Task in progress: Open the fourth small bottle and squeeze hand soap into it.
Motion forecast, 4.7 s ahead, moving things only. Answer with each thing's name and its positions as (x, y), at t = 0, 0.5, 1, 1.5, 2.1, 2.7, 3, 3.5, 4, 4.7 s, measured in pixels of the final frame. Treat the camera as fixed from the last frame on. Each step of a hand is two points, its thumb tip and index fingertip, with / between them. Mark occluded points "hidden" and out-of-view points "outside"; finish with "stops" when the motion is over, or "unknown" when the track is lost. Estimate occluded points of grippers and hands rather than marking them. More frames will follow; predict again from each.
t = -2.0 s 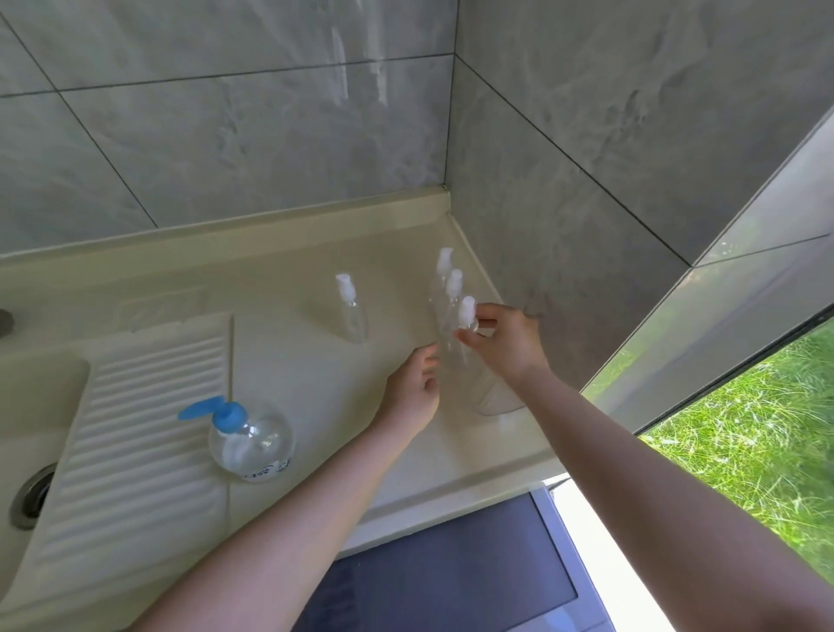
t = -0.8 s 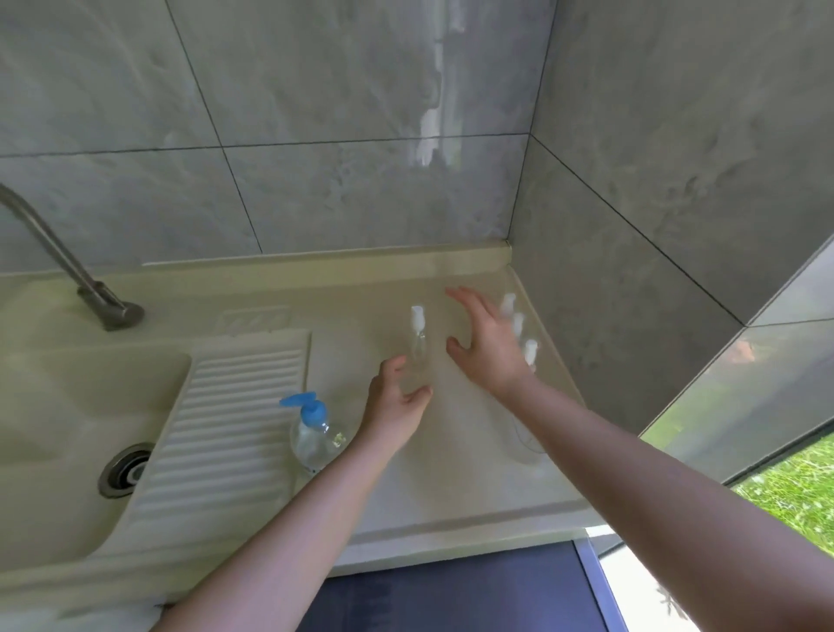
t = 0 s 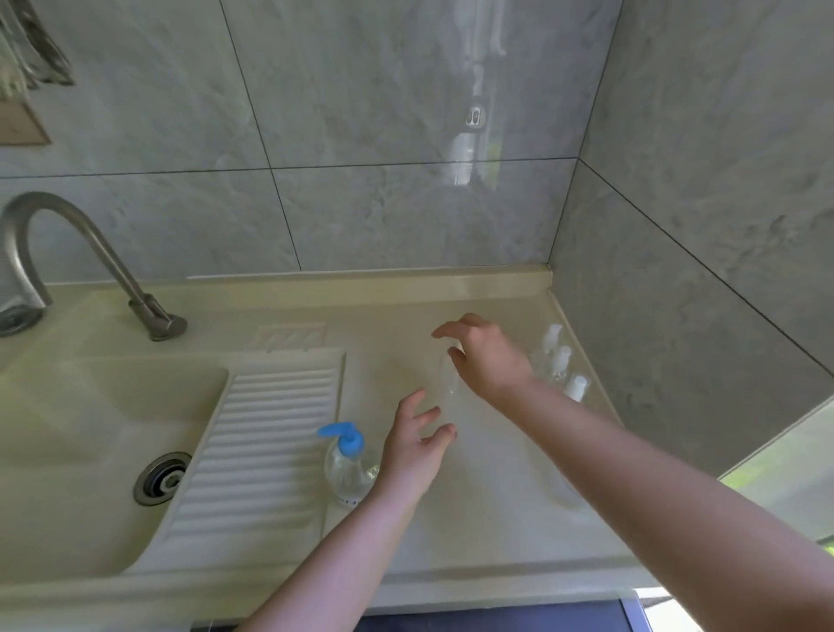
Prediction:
small clear bottle: (451, 375) (434, 473) (343, 547) (303, 557) (304, 556) (296, 560) (297, 557) (303, 553) (302, 552) (280, 564)
white pump cap with dip tube: (455, 347) (443, 435) (369, 487) (318, 495) (320, 494) (311, 503) (313, 502) (318, 494) (411, 439) (466, 517)
left hand: (451, 425)/(428, 387) (456, 496)/(441, 456) (373, 561)/(355, 534) (321, 574)/(311, 553) (316, 582)/(310, 560) (313, 581)/(306, 556) (308, 584)/(302, 559) (313, 578)/(305, 555) (315, 579)/(308, 565) (295, 580)/(288, 562)
right hand: (458, 346)/(436, 330) (443, 449)/(403, 390) (334, 502)/(370, 461) (303, 507)/(319, 446) (272, 508)/(349, 416) (304, 509)/(331, 439) (298, 518)/(324, 448) (271, 511)/(325, 443) (393, 451)/(412, 412) (460, 523)/(464, 506)

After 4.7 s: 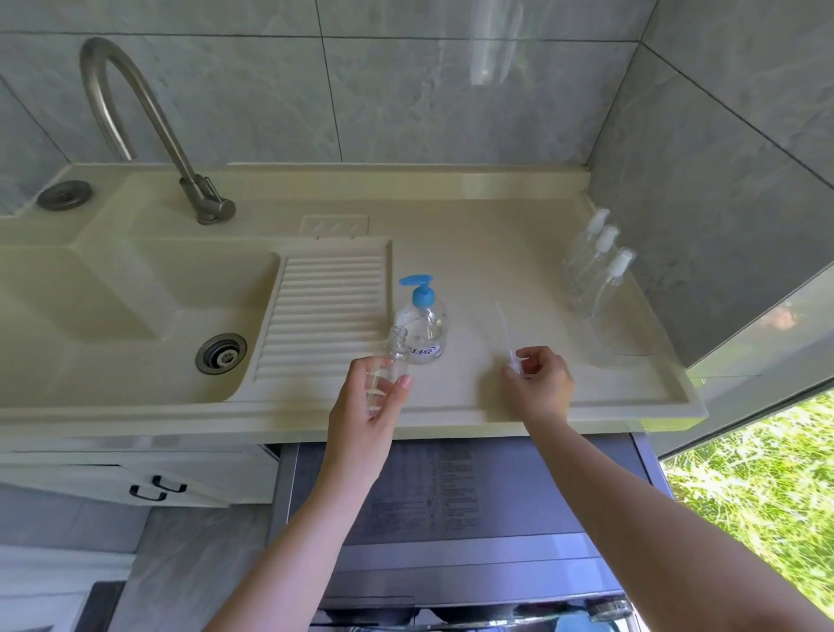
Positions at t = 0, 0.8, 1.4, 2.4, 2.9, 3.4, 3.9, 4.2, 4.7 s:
small clear bottle: (384, 371) (375, 364) (357, 342) (372, 307) stops
left hand: (405, 375)/(396, 365) (397, 367)/(389, 352) (380, 352)/(367, 335) (387, 319)/(371, 296) stops
right hand: (511, 370)/(515, 357) (510, 364)/(529, 337) (448, 286)/(440, 258) (418, 263)/(411, 281) (417, 262)/(398, 285) (419, 249)/(401, 273) (418, 258)/(399, 279) (428, 274)/(410, 279) (427, 263)/(412, 272)

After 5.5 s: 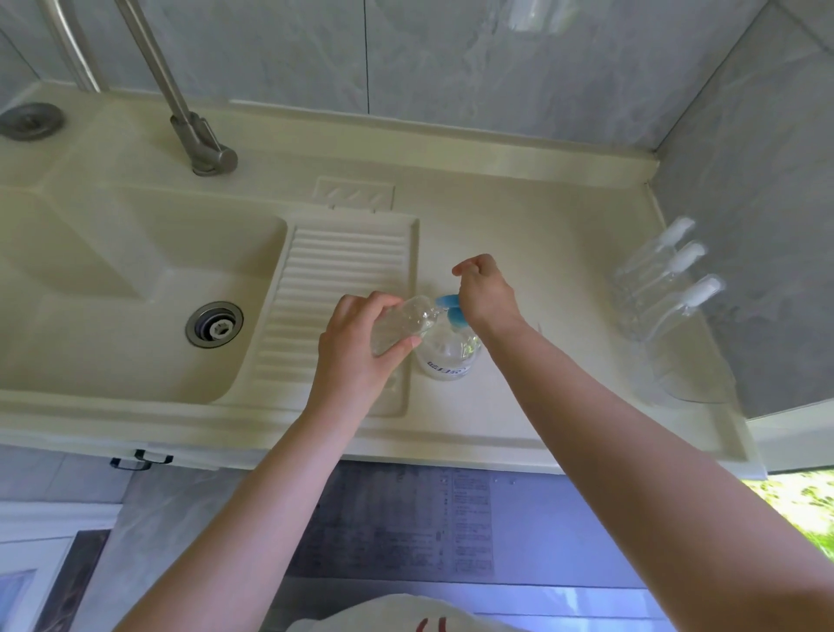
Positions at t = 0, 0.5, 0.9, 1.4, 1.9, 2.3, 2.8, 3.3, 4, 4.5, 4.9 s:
right hand: (473, 271)/(455, 271) (473, 269)/(454, 269) (469, 267)/(456, 264) (467, 268)/(455, 266) (463, 265)/(456, 268) (472, 271)/(455, 266) (474, 275)/(454, 267) (475, 270)/(449, 269) (475, 271)/(455, 272) (475, 267)/(455, 268) (467, 248)/(461, 255)

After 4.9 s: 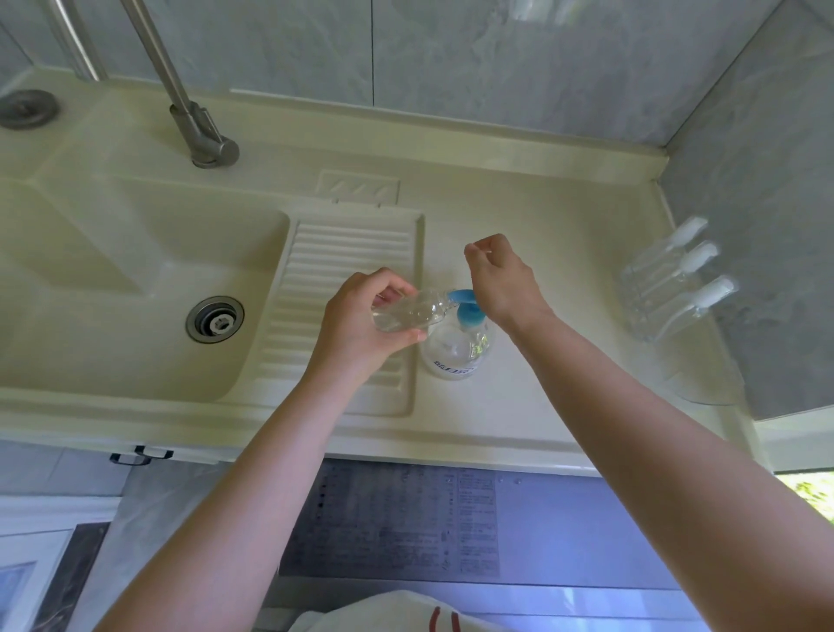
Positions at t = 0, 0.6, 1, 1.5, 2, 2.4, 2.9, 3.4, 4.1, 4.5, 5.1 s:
right hand: (477, 246)/(470, 254) (482, 252)/(473, 260) (476, 248)/(470, 253) (483, 262)/(462, 260) (490, 268)/(463, 264) (486, 259)/(463, 257) (478, 255)/(461, 252) (472, 252)/(459, 249) (478, 261)/(455, 258) (468, 258)/(459, 261) (463, 256)/(455, 260)

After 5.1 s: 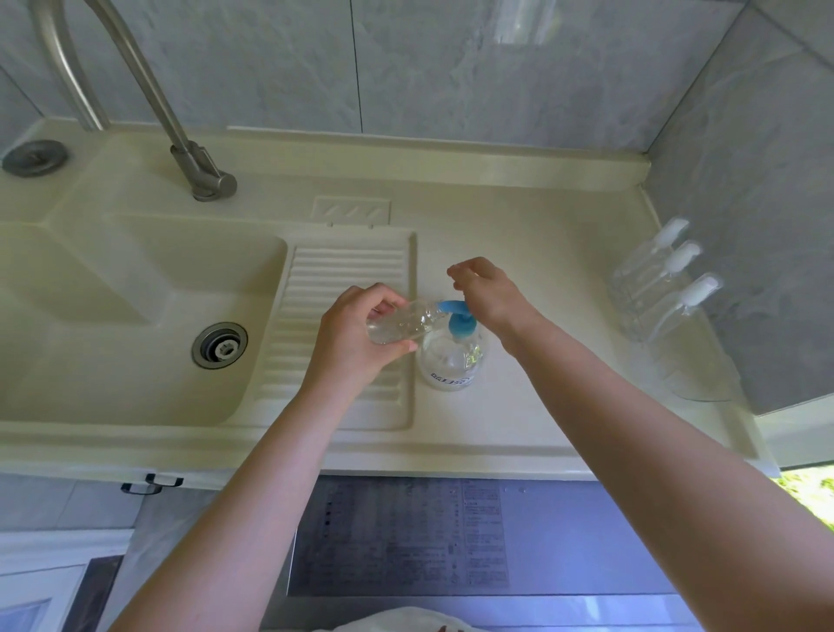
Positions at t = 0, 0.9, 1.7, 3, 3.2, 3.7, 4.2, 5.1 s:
right hand: (451, 270)/(445, 274) (467, 279)/(442, 282) (454, 258)/(452, 270) (472, 276)/(454, 271) (466, 274)/(455, 271) (471, 277)/(458, 270) (473, 275)/(460, 269) (456, 269)/(455, 269)

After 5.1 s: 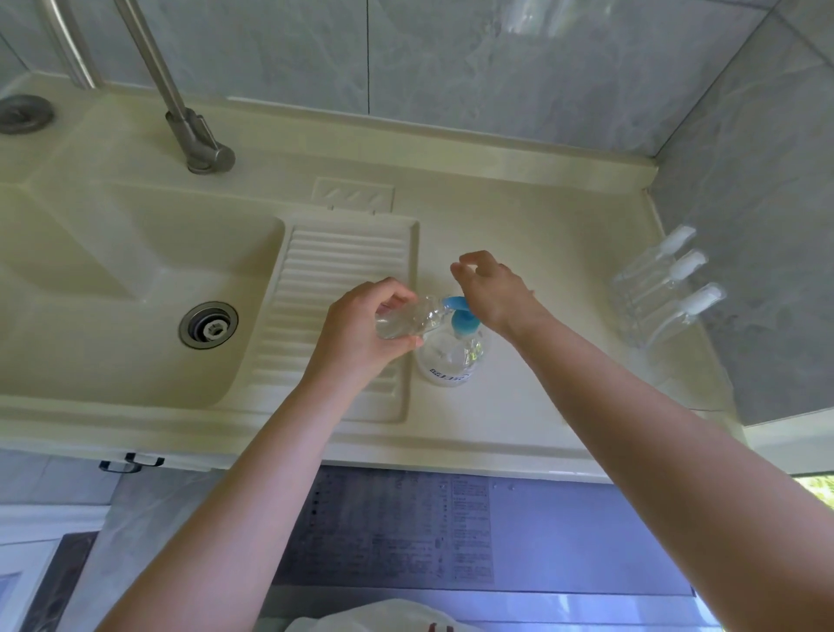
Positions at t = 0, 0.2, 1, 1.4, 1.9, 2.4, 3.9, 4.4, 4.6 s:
right hand: (461, 263)/(459, 263) (475, 269)/(462, 270) (458, 256)/(457, 259) (462, 256)/(460, 259) (475, 258)/(472, 258) (471, 267)/(466, 263) (468, 255)/(464, 251) stops

